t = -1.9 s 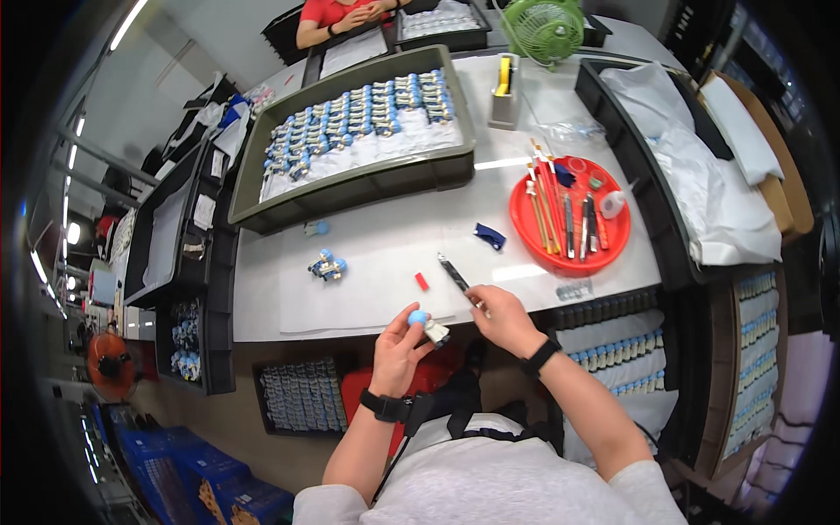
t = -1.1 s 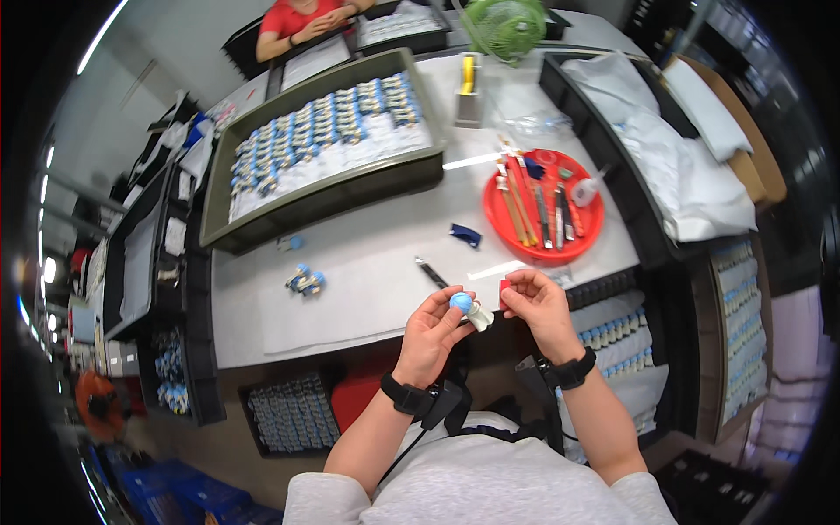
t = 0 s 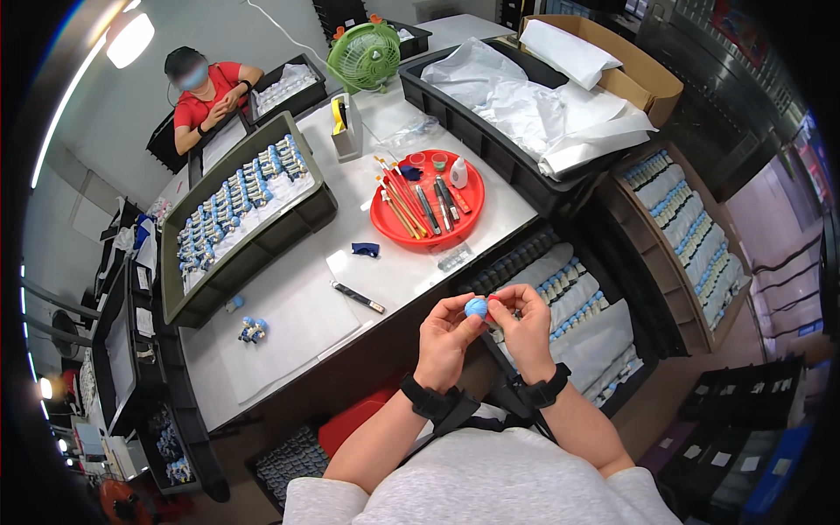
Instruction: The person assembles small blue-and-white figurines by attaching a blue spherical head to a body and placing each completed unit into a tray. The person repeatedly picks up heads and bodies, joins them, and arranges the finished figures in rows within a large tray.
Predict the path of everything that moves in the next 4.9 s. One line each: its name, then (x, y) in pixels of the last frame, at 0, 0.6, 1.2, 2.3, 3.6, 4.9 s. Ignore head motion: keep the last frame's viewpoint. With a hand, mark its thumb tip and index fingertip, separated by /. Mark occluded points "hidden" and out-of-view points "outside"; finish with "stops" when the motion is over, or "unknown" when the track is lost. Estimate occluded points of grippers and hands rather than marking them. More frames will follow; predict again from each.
blue-haired figurine: (478, 310) (469, 302) (437, 301) (312, 320) (572, 374) (571, 357)
small red and grey block: (491, 302) (479, 283) (450, 284) (297, 287) stops
white paper sheet: (595, 341) (595, 341) (595, 341) (595, 341) (585, 353) (575, 357)
left hand: (476, 316)/(473, 297) (470, 309)/(463, 291) (434, 306)/(431, 289) (307, 331)/(305, 318) (561, 331)/(558, 327) (326, 405)/(320, 398)
right hand: (491, 300)/(496, 296) (480, 286)/(485, 284) (448, 286)/(454, 282) (316, 304)/(318, 294) (559, 377)/(564, 383) (581, 317)/(590, 308)

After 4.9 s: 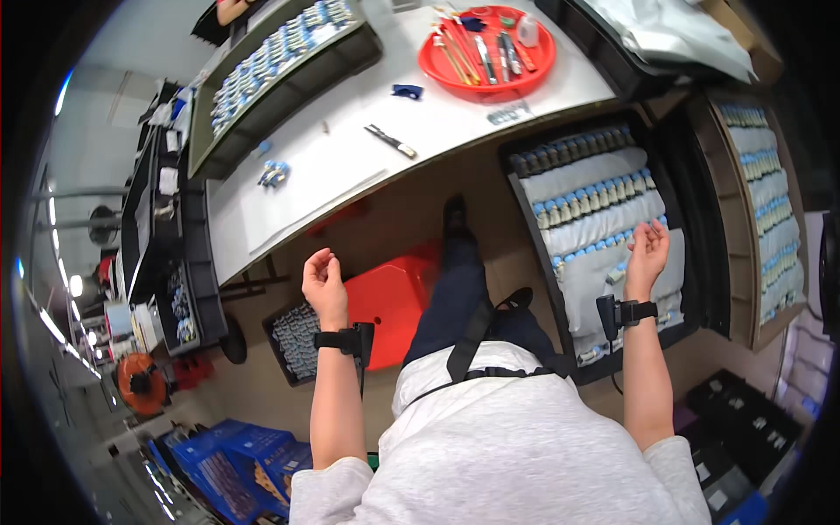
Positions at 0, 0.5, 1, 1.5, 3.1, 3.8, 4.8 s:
bunch of blue-haired figurines: hidden hidden hidden hidden (226, 57) (270, 175) (254, 177)
left hand: (331, 258)/(326, 250) (300, 203)/(297, 195) (270, 233)/(265, 223) (231, 96)/(231, 85) (232, 78)/(227, 37) (273, 192)/(266, 155) (326, 138)/(335, 124)
right hand: (639, 232)/(651, 226) (515, 252)/(521, 246) (455, 247)/(461, 246) (445, 220)/(451, 220) (419, 228)/(422, 225) (327, 175)/(332, 169) (390, 147)/(384, 131)

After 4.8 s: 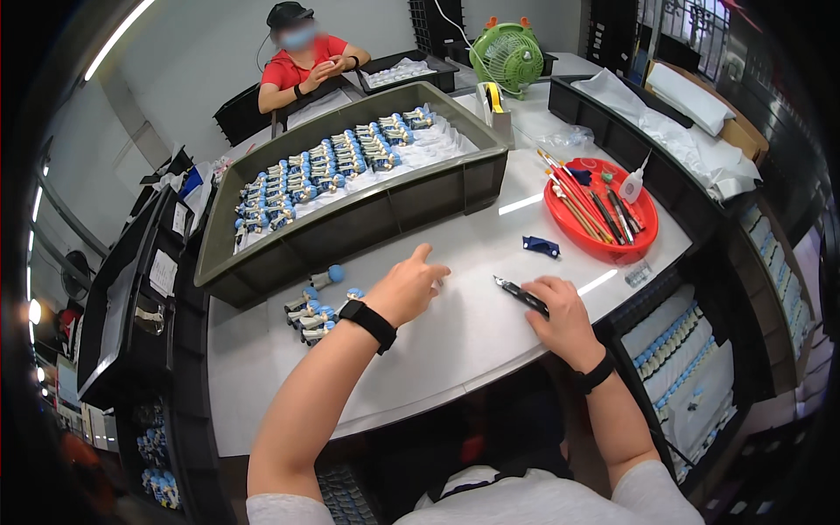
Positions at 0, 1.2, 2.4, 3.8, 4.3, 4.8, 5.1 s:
blue-haired figurine: hidden (421, 364) (444, 374) (679, 475) (667, 475) (665, 478) hidden
left hand: (431, 289)/(445, 273) (404, 357)/(402, 341) (422, 373)/(433, 353) (434, 349)/(431, 336) (437, 355)/(434, 341) (431, 353)/(428, 341) (428, 355)/(427, 342)
right hand: (532, 312)/(528, 292) (453, 365)/(431, 361) (445, 402)/(469, 348) (678, 480)/(685, 474) (661, 482)/(669, 476) (684, 456)/(685, 453) (706, 423)/(691, 431)

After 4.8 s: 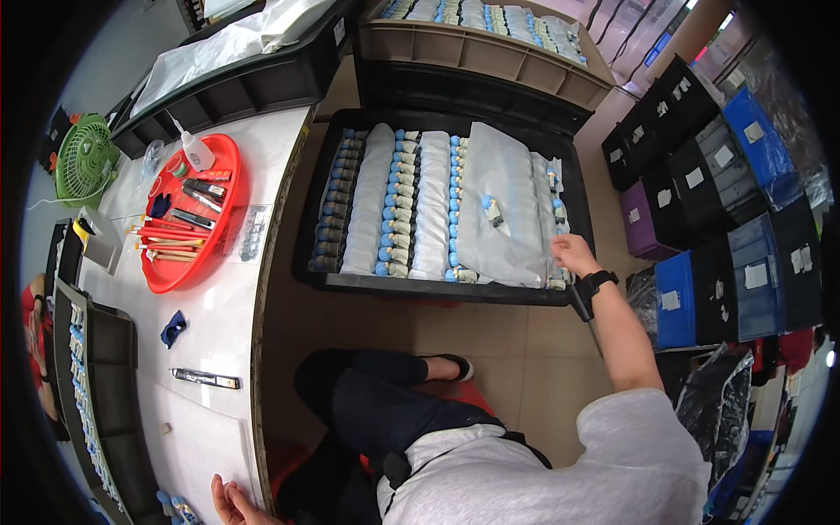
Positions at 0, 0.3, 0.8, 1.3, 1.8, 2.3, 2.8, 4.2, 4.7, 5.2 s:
right hand: (551, 249)/(550, 244) (537, 210)/(533, 223) (534, 201)/(535, 217) (533, 176)/(531, 193) (468, 196)/(480, 190) (465, 184)/(469, 170) (463, 184)/(459, 171) (478, 172)/(479, 160) (497, 274)/(506, 262) (538, 191)/(536, 195)

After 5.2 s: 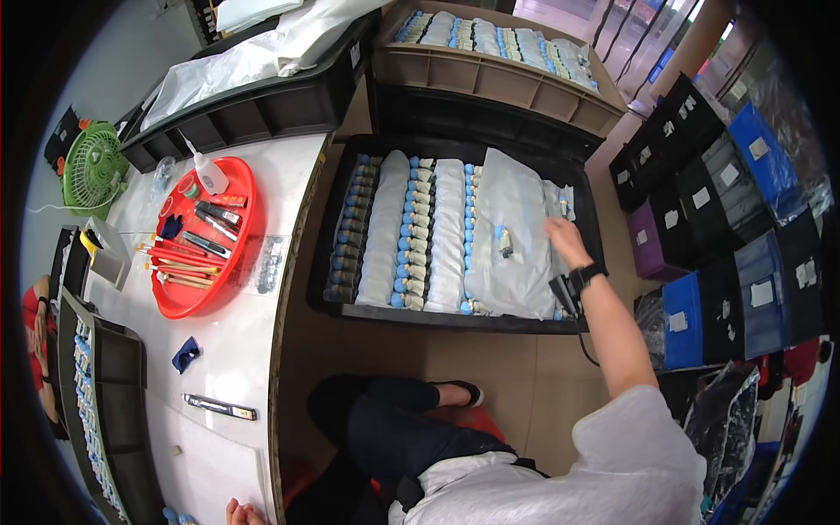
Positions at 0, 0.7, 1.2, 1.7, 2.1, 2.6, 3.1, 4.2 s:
left hand: (247, 512)/(238, 506) (255, 520)/(246, 513) (267, 500)/(257, 496) (189, 511)/(182, 504) outside/(184, 516) outside/(213, 522) outside/(219, 522) outside
right hand: (546, 220)/(544, 223) (535, 170)/(537, 175) (501, 139)/(494, 134) (271, 504)/(255, 499) (221, 522)/(210, 514) outside/(222, 511) outside/(222, 508) outside/(229, 517)

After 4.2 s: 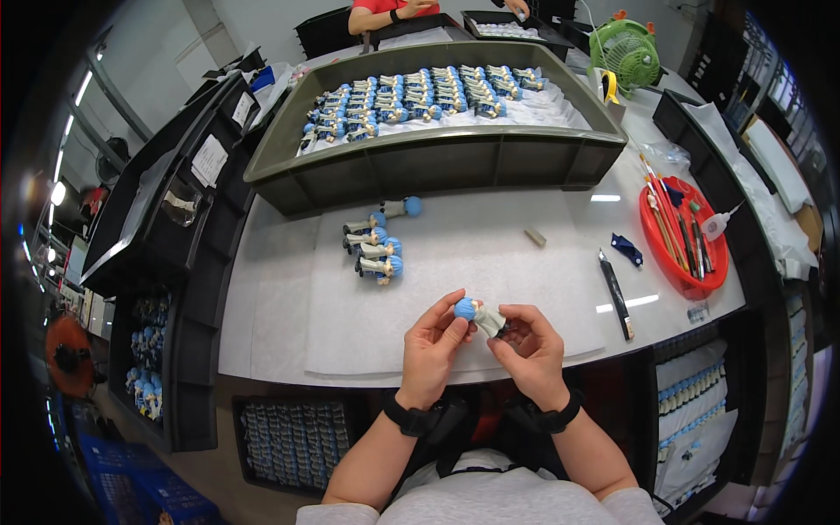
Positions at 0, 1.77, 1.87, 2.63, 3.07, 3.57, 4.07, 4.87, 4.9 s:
blue-haired figurine: (482, 318) (684, 498) (658, 511) hidden hidden hidden hidden hidden hidden
blue-haired figurine: (400, 207) (400, 207) (400, 207) (400, 207) (400, 207) (438, 250) (485, 306) (490, 322) (490, 322)
left hand: (464, 320)/(463, 289) (436, 308)/(438, 295) (433, 306)/(435, 293) (452, 330)/(457, 317) (476, 296)/(486, 279) (415, 214)/(416, 194) (463, 298)/(474, 272) (469, 316)/(475, 291) (469, 316)/(474, 290)
right hand: (491, 344)/(500, 310) (675, 498)/(681, 498) (655, 513)/(659, 514) (652, 510)/(654, 509) (678, 391)/(683, 376) (512, 338)/(508, 322) (512, 322)/(502, 302) (495, 343)/(511, 307) (496, 343)/(511, 307)

